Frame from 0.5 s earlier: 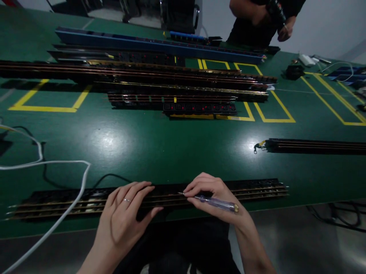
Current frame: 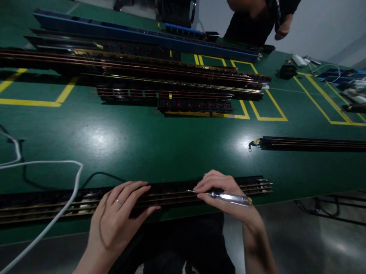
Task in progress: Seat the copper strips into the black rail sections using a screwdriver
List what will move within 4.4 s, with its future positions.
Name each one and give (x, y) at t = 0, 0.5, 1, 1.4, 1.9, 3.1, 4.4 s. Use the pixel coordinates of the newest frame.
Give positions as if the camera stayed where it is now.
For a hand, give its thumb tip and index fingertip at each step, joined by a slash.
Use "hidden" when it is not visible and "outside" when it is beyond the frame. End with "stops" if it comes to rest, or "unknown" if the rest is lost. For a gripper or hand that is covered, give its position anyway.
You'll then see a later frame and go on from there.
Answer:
clear-handled screwdriver: (223, 197) (228, 197) (220, 206) (208, 185) (251, 183) (295, 207) (166, 204)
black rail with brass-colored strips: (126, 201) (140, 200) (141, 196) (139, 197) (136, 198) (148, 197) (227, 181)
left hand: (151, 200)/(147, 186) (183, 197)/(185, 183) (179, 196)/(182, 182) (180, 196)/(182, 182) (182, 198)/(182, 183) (169, 199)/(172, 185) (141, 195)/(142, 179)
right hand: (197, 197)/(196, 196) (204, 197)/(201, 196) (193, 201)/(192, 196) (190, 189)/(190, 187) (225, 182)/(226, 183) (267, 182)/(268, 181) (142, 197)/(144, 196)

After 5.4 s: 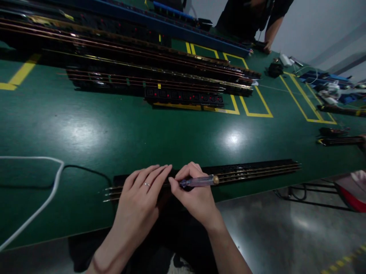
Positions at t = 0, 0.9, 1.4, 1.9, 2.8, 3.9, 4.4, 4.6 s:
clear-handled screwdriver: (196, 182) (203, 192) (202, 190) (210, 195) (226, 192) (272, 173) (267, 183) (228, 171)
black rail with brass-colored strips: (213, 177) (172, 186) (144, 190) (136, 192) (125, 193) hidden (141, 180) (177, 165)
left hand: (165, 188)/(173, 170) (160, 192)/(167, 178) (161, 198)/(164, 178) (152, 195)/(152, 173) (172, 190)/(175, 177) unknown
right hand: (173, 178)/(179, 183) (180, 183)/(188, 191) (180, 181)/(187, 189) (189, 183)/(197, 191) (204, 180)/(210, 189) (255, 162)/(254, 169) (252, 163)/(252, 154) (215, 162)/(219, 149)

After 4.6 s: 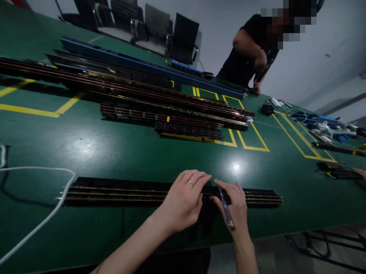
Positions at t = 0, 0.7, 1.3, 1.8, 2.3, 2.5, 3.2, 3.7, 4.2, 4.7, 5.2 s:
clear-handled screwdriver: (225, 206) (173, 149) (119, 145) (160, 149) (189, 151) (193, 152) (204, 151) (210, 148) (210, 149) (220, 148) (228, 148)
black rail with brass-colored strips: (174, 194) (188, 155) (185, 154) (183, 153) (171, 151) (176, 152) (178, 149) (167, 147) (139, 140) (125, 138) (135, 140)
left hand: (201, 195)/(211, 176) (121, 152)/(118, 140) (115, 150)/(117, 141) (141, 153)/(142, 138) (151, 150)/(149, 141) (159, 155)/(164, 143) (163, 153)/(162, 138) (156, 149)/(161, 136) (144, 146)/(150, 133) (139, 141)/(139, 133) (137, 142)/(136, 132)
right hand: (211, 194)/(215, 181) (158, 139)/(159, 136) (98, 149)/(106, 147) (148, 150)/(151, 151) (177, 150)/(178, 153) (178, 149)/(180, 153) (189, 146)/(191, 152) (195, 145)/(196, 152) (197, 145)/(198, 152) (206, 145)/(207, 153) (214, 147)/(215, 154)

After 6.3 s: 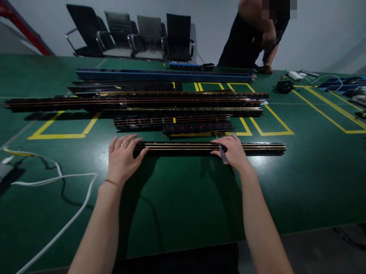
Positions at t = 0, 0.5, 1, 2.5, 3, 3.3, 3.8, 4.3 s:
clear-handled screwdriver: (221, 151) (195, 160) (168, 162) (212, 144) (211, 146) (211, 146) (209, 147) (213, 146)
black rail with brass-colored strips: (197, 148) (215, 147) (216, 148) (200, 144) (189, 145) (183, 144) (157, 144) (146, 142)
left hand: (148, 149)/(144, 137) (159, 164)/(159, 150) (155, 162)/(159, 151) (183, 147)/(184, 134) (171, 140)/(166, 138) (186, 143)/(185, 138) (168, 141)/(168, 137) (169, 143)/(169, 138)
right hand: (211, 152)/(212, 141) (176, 155)/(175, 156) (151, 162)/(156, 163) (198, 141)/(202, 143) (194, 144)/(200, 144) (194, 144)/(198, 145) (194, 145)/(196, 147) (199, 143)/(201, 146)

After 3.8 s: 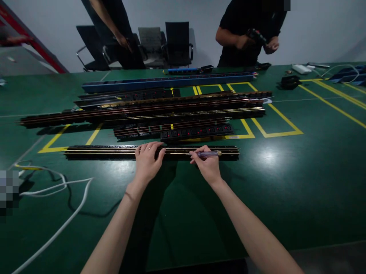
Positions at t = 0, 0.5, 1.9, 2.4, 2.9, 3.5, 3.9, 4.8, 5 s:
clear-handled screwdriver: (206, 154) (210, 153) (200, 161) (199, 141) (203, 128) (193, 107) (193, 104) (254, 233) (250, 210)
black rail with brass-colored strips: (153, 153) (144, 152) (163, 152) (164, 138) (155, 133) (139, 128) (140, 128) (161, 132) (161, 132)
segmented black rail with copper strips: (171, 127) (171, 127) (171, 127) (171, 127) (171, 127) (174, 112) (167, 109) (197, 199) (189, 193)
left hand: (165, 149)/(165, 144) (166, 150)/(168, 146) (149, 153)/(151, 144) (140, 139)/(139, 132) (141, 137)/(141, 128) (139, 132)/(121, 118) (140, 133)/(118, 117) (93, 135)/(102, 131) (121, 182)/(127, 167)
right hand: (190, 153)/(193, 154) (195, 150)/(198, 153) (192, 157)/(194, 149) (188, 139)/(199, 131) (194, 127)/(203, 123) (188, 111)/(184, 100) (187, 108)/(187, 104) (236, 214)/(238, 205) (232, 201)/(234, 188)

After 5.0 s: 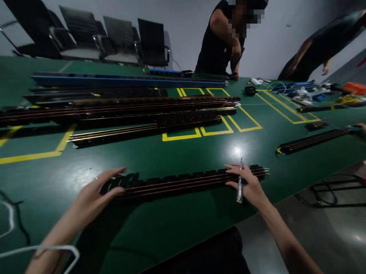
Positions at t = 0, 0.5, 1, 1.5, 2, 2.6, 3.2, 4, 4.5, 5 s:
clear-handled screwdriver: (240, 183) (151, 174) (128, 206) (173, 180) (184, 180) (197, 166) (202, 165) (203, 158) (219, 163) (208, 184)
segmented black rail with copper strips: (189, 182) (203, 178) (188, 189) (202, 185) (181, 188) (160, 189) (127, 197) (106, 202) (113, 199) (117, 201)
left hand: (121, 182)/(123, 166) (134, 198)/(116, 179) (115, 225)/(103, 203) (133, 211)/(121, 188) (138, 206)/(131, 193) unknown
right hand: (227, 179)/(227, 169) (134, 179)/(134, 181) (114, 218)/(115, 212) (157, 190)/(159, 193) (174, 194)/(169, 191) (183, 175)/(182, 179) (189, 175)/(187, 178) (187, 162)/(191, 174) (201, 163)/(200, 173) (196, 190)/(192, 176)

